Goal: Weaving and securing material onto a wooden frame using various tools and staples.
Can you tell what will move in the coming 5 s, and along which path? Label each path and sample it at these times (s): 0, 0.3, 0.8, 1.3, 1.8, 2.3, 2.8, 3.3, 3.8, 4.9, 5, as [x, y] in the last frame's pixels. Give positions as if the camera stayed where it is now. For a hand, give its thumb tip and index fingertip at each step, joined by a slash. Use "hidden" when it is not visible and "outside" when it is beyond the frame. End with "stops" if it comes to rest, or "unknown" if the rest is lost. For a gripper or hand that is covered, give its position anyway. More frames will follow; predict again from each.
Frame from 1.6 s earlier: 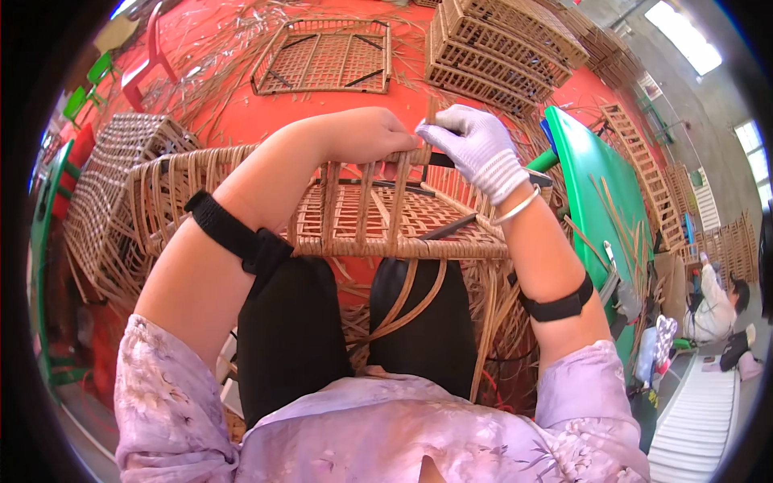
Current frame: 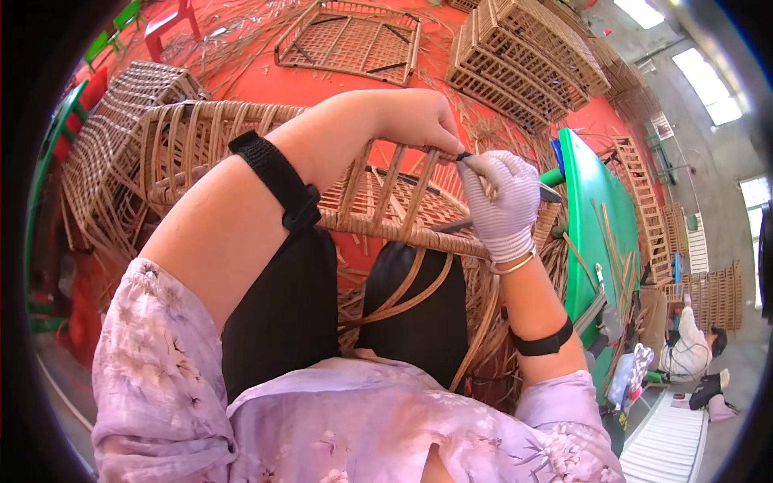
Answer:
woven wicker basket frame: [350, 193] [351, 193] [369, 190] [365, 192] [362, 188] [363, 191] [378, 192] [399, 200] [411, 202] [362, 191] [364, 188]
gray pneumatic staple gun: [601, 320] [601, 320] [601, 320] [601, 320] [601, 320] [601, 320] [601, 320] [601, 320] [601, 320] [608, 268] [591, 251]
tan wicker strip: [465, 163] [464, 165] [464, 146] [444, 176] [447, 161] [444, 150] [463, 155] [436, 149] [416, 137] [443, 153] [448, 153]
left hand: [456, 154]/[449, 156] [453, 154]/[445, 156] [452, 163]/[445, 158] [447, 157]/[438, 158] [450, 148]/[434, 157] [442, 165]/[439, 160] [456, 155]/[441, 150] [462, 143]/[425, 151] [442, 124]/[408, 136] [462, 138]/[428, 151] [464, 139]/[433, 152]
right hand: [463, 166]/[471, 164] [464, 174]/[469, 169] [476, 136]/[483, 136] [461, 184]/[470, 174] [462, 169]/[470, 172] [452, 153]/[464, 152] [475, 156]/[483, 151] [618, 330]/[620, 323] [605, 346]/[592, 352] [601, 284]/[596, 269] [576, 275]/[574, 258]

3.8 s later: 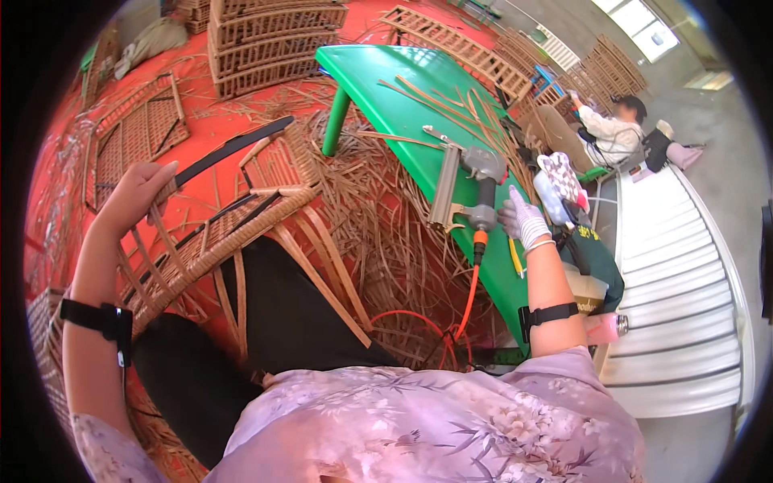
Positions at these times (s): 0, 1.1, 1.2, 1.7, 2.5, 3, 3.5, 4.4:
gray pneumatic staple gun: [475, 185] [375, 127] [323, 133] [244, 162] [249, 157] [369, 141] [484, 226] [476, 187]
left hand: [175, 162]/[164, 194] [189, 158]/[183, 190] [192, 156]/[187, 186] [195, 152]/[183, 191] [195, 151]/[184, 189] [193, 156]/[186, 189] [182, 163]/[175, 194] [148, 145]/[168, 163]
right hand: [511, 188]/[506, 202] [373, 148]/[367, 139] [319, 170]/[318, 155] [247, 209]/[250, 178] [249, 208]/[252, 183] [351, 182]/[355, 162] [499, 207]/[489, 216] [513, 253]/[536, 248]

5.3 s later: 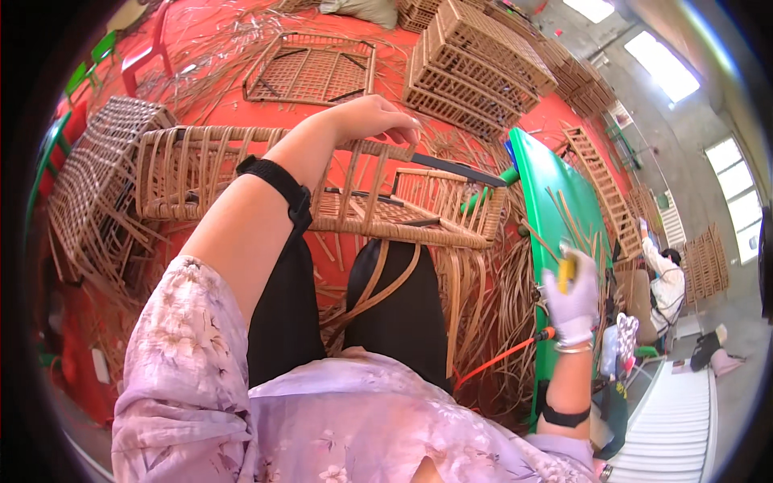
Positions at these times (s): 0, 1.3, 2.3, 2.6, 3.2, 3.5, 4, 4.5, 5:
woven wicker basket frame: [332, 193] [332, 193] [344, 198] [348, 193] [348, 196] [343, 199] [337, 202] [333, 200] [348, 201]
yellow-handled cutting pliers: [565, 270] [445, 173] [593, 369] [584, 369] stops
tan wicker strip: [374, 275] [374, 275] [374, 275] [374, 275] [374, 275] [374, 275] [374, 278] [416, 215] [415, 106]
left hand: [415, 121]/[408, 139] [425, 127]/[414, 152] [404, 143]/[377, 151] [405, 109]/[396, 105] [401, 126]/[358, 133] [416, 146]/[367, 153] [436, 154]/[375, 165] [424, 140]/[375, 160] [394, 134]/[377, 145]
right hand: [548, 273]/[569, 255] [457, 191]/[467, 162] [582, 363]/[597, 370] [574, 364]/[591, 375] [547, 291]/[572, 280] [426, 257]/[422, 245] [387, 264]/[386, 245] [423, 206]/[421, 193] [411, 131]/[415, 136]

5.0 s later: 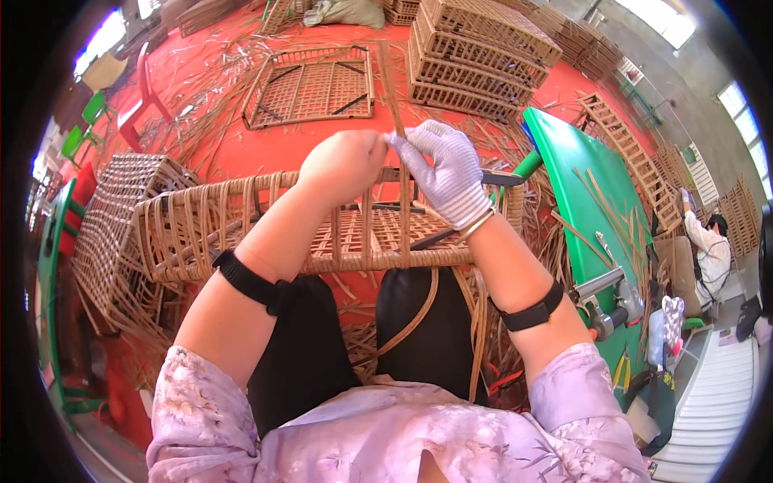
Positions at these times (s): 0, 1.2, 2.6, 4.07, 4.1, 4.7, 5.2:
woven wicker basket frame: [350, 229] [346, 230] [350, 227] [315, 224] [313, 224] [314, 216] [320, 230]
tan wicker strip: [395, 115] [383, 363] [388, 167] [391, 202] [390, 202] [395, 202] [402, 207]
left hand: [384, 148]/[371, 163] [385, 150]/[375, 151] [387, 174]/[390, 152] [390, 201]/[370, 203] [391, 202]/[371, 205] [393, 178]/[378, 187] [402, 179]/[390, 167]
right hand: [398, 143]/[405, 146] [398, 272]/[397, 263] [387, 217]/[388, 223] [400, 191]/[398, 206] [401, 192]/[398, 207] [399, 212]/[405, 228] [418, 198]/[430, 212]

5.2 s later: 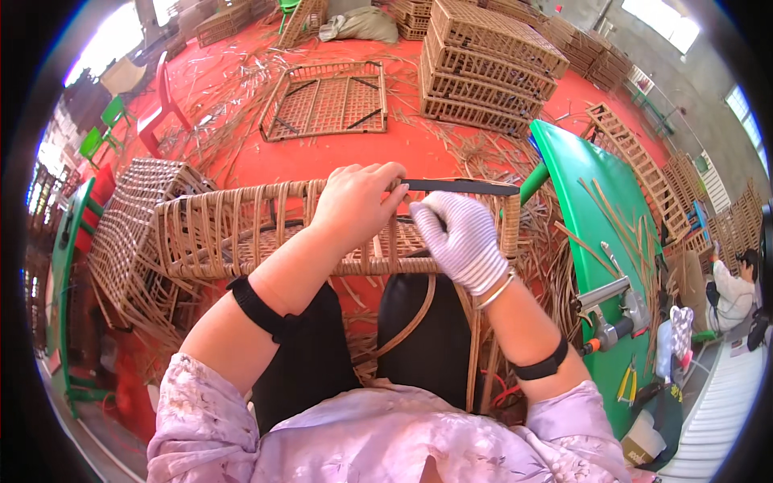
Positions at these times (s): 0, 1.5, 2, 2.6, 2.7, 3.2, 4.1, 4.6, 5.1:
woven wicker basket frame: [326, 235] [351, 241] [350, 234] [348, 236] [347, 234] [363, 238] [362, 238] [356, 235] [352, 237]
tan wicker strip: [401, 215] [405, 184] [405, 206] [410, 189] [405, 184] [407, 183] [411, 180] [411, 202] [421, 172]
left hand: [404, 189]/[393, 178] [409, 192]/[400, 178] [411, 189]/[408, 185] [412, 179]/[403, 188] [409, 180]/[399, 189] [405, 179]/[397, 179] [414, 187]/[407, 175] [421, 189]/[415, 186] [420, 193]/[419, 154]
right hand: [416, 206]/[429, 220] [421, 173]/[427, 176] [413, 207]/[412, 202] [430, 192]/[429, 187] [422, 188]/[426, 181] [413, 175]/[414, 174] [434, 161]/[431, 152] [424, 197]/[417, 208] [435, 180]/[438, 182]

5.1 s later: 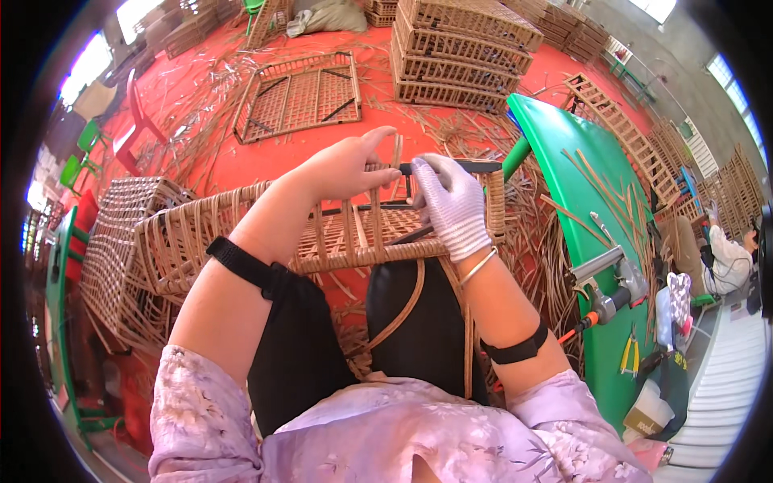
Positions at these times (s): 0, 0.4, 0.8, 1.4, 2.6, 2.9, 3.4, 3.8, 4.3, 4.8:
tan wicker strip: [397, 157] [407, 181] [385, 157] [396, 178] [402, 192] [401, 186] [391, 142] [377, 131] [389, 195] [394, 198]
left hand: [398, 179]/[394, 139] [389, 176]/[384, 158] [386, 178]/[367, 184] [373, 203]/[360, 197] [380, 179]/[374, 164] [384, 176]/[380, 164] [377, 171]/[380, 165] [384, 175]/[380, 161] [390, 178]/[388, 171] [397, 171]/[394, 171]
right hand: [412, 165]/[415, 166] [405, 191]/[397, 192] [402, 177]/[402, 165] [401, 201]/[391, 201] [414, 221]/[406, 223] [410, 215]/[404, 217] [389, 96]/[403, 104] [381, 133]/[389, 135] [407, 180]/[408, 173] [408, 203]/[391, 191]

